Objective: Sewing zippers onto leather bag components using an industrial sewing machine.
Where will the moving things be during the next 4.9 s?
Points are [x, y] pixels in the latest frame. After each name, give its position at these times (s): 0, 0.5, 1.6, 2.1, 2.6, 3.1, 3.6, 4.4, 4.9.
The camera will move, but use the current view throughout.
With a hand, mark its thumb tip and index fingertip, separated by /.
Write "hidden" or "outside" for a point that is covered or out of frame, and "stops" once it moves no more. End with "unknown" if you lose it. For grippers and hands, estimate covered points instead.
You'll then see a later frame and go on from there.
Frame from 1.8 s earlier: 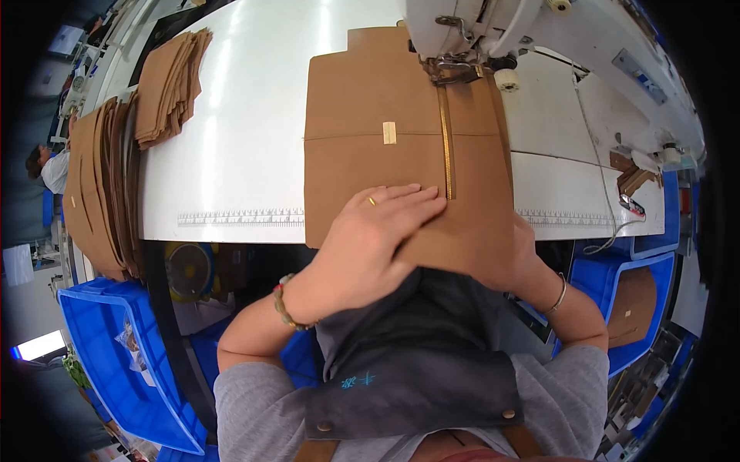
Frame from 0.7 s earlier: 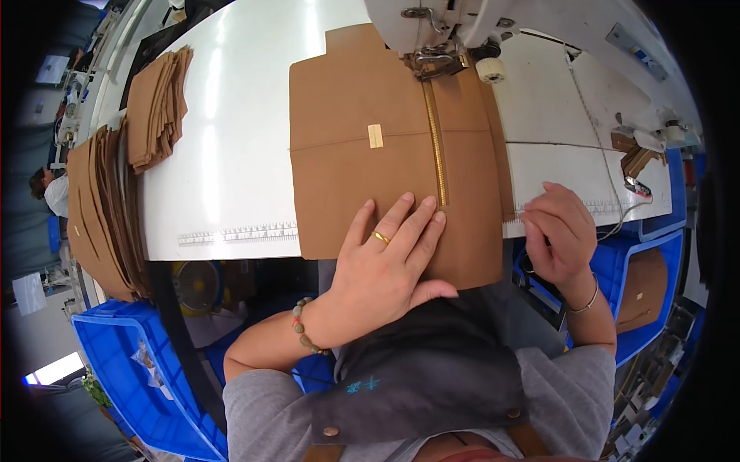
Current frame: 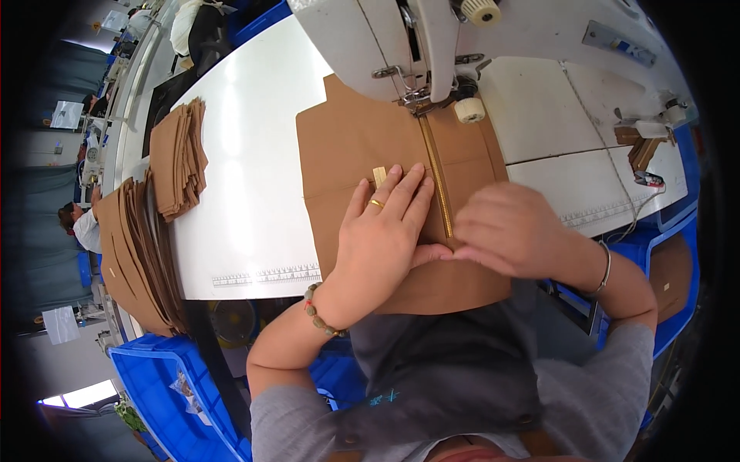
brown leather panel with gold zipper: [402, 188] [404, 190] [398, 147] [397, 143] [390, 116] [389, 111] [389, 112] [376, 111] [378, 111]
left hand: [444, 254]/[428, 180] [448, 256]/[426, 173] [435, 195]/[414, 123] [434, 199]/[422, 164] [426, 164]/[418, 133] [443, 195]/[417, 145] [441, 193]/[422, 147] [436, 177]/[422, 135] [434, 171]/[422, 127]
right hand: [472, 261]/[462, 230] [455, 231]/[430, 158] [455, 193]/[443, 143] [460, 204]/[452, 175] [447, 169]/[446, 142] [453, 178]/[444, 145] [451, 182]/[444, 146] [457, 144]/[451, 129] [445, 156]/[443, 134]

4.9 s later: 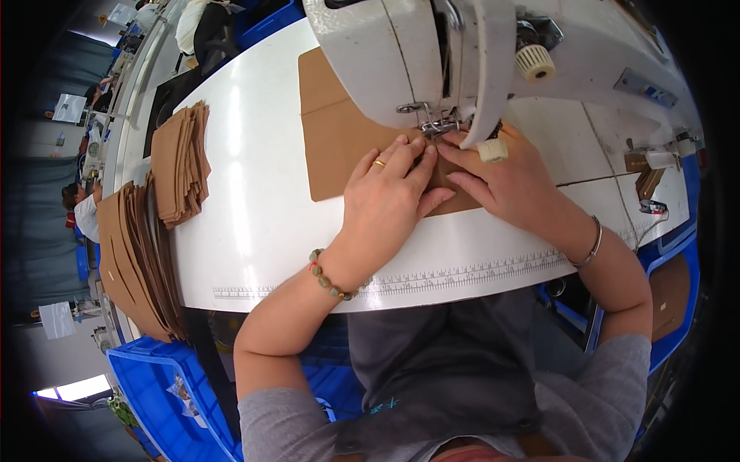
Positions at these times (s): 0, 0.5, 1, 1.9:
brown leather panel with gold zipper: [388, 129] [385, 128] [380, 129] [381, 112]
right hand: [454, 179]/[453, 156] [452, 175]/[448, 154] [502, 173]/[510, 158] unknown

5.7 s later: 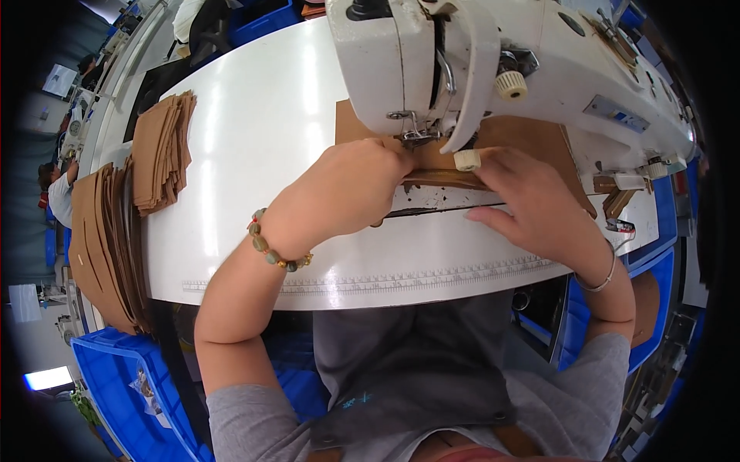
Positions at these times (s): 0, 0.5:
brown leather panel with gold zipper: [486, 144] [442, 153]
right hand: [475, 218]/[474, 169] [459, 226]/[457, 167]

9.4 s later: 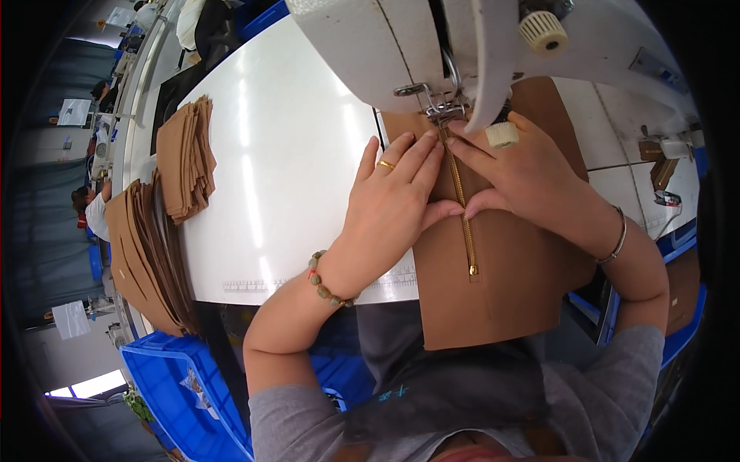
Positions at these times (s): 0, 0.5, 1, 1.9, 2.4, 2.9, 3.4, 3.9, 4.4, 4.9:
brown leather panel with gold zipper: [486, 208] [486, 203] [486, 202] [490, 186] [490, 190] [524, 175] [524, 179] [513, 182] [487, 205] [487, 200]
left hand: [455, 210]/[436, 145] [454, 205]/[434, 138] [453, 201]/[432, 137] [407, 265]/[413, 249] [443, 278]/[453, 263] [476, 280]/[469, 264] [472, 283]/[472, 264] [467, 290]/[464, 276] [450, 318]/[464, 289] [432, 252]/[431, 207]
right hand: [468, 211]/[460, 146] [469, 208]/[460, 142] [466, 211]/[464, 136] [512, 289]/[491, 261] [514, 296]/[487, 262] [619, 187]/[597, 170] [549, 194]/[540, 166] [569, 161]/[562, 133] [489, 295]/[466, 267] [474, 299]/[464, 269]

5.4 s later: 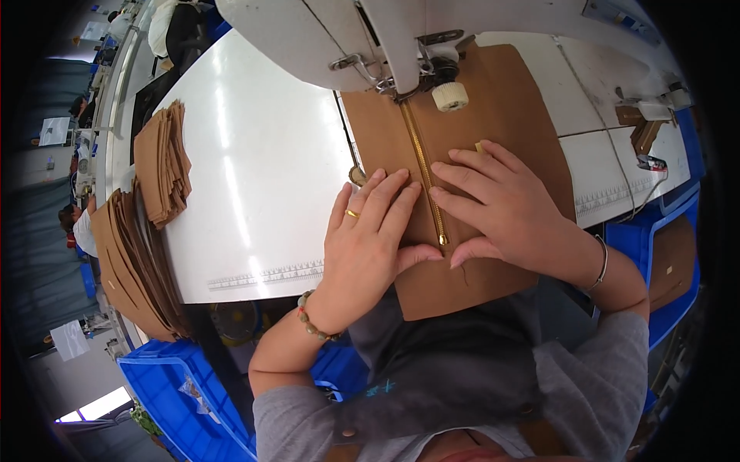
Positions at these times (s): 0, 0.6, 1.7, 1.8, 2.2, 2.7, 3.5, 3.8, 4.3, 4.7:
brown leather panel with gold zipper: [460, 173] [460, 168] [454, 133] [454, 132] [452, 132] [447, 113] [436, 93] [433, 89] stops
left hand: [430, 254]/[414, 180] [438, 248]/[420, 171] [419, 196]/[400, 136] [422, 210]/[405, 152] [427, 215]/[417, 158] [420, 175]/[406, 121] [423, 177]/[408, 126] [421, 168]/[405, 119] [421, 161]/[404, 112] [420, 156]/[404, 108]
right hand: [457, 258]/[442, 190] [463, 251]/[443, 182] [446, 194]/[431, 140] [450, 206]/[435, 156] [454, 208]/[439, 160] [444, 173]/[431, 126] [441, 157]/[434, 116] [442, 168]/[426, 110] [441, 157]/[423, 100] [441, 153]/[425, 99]

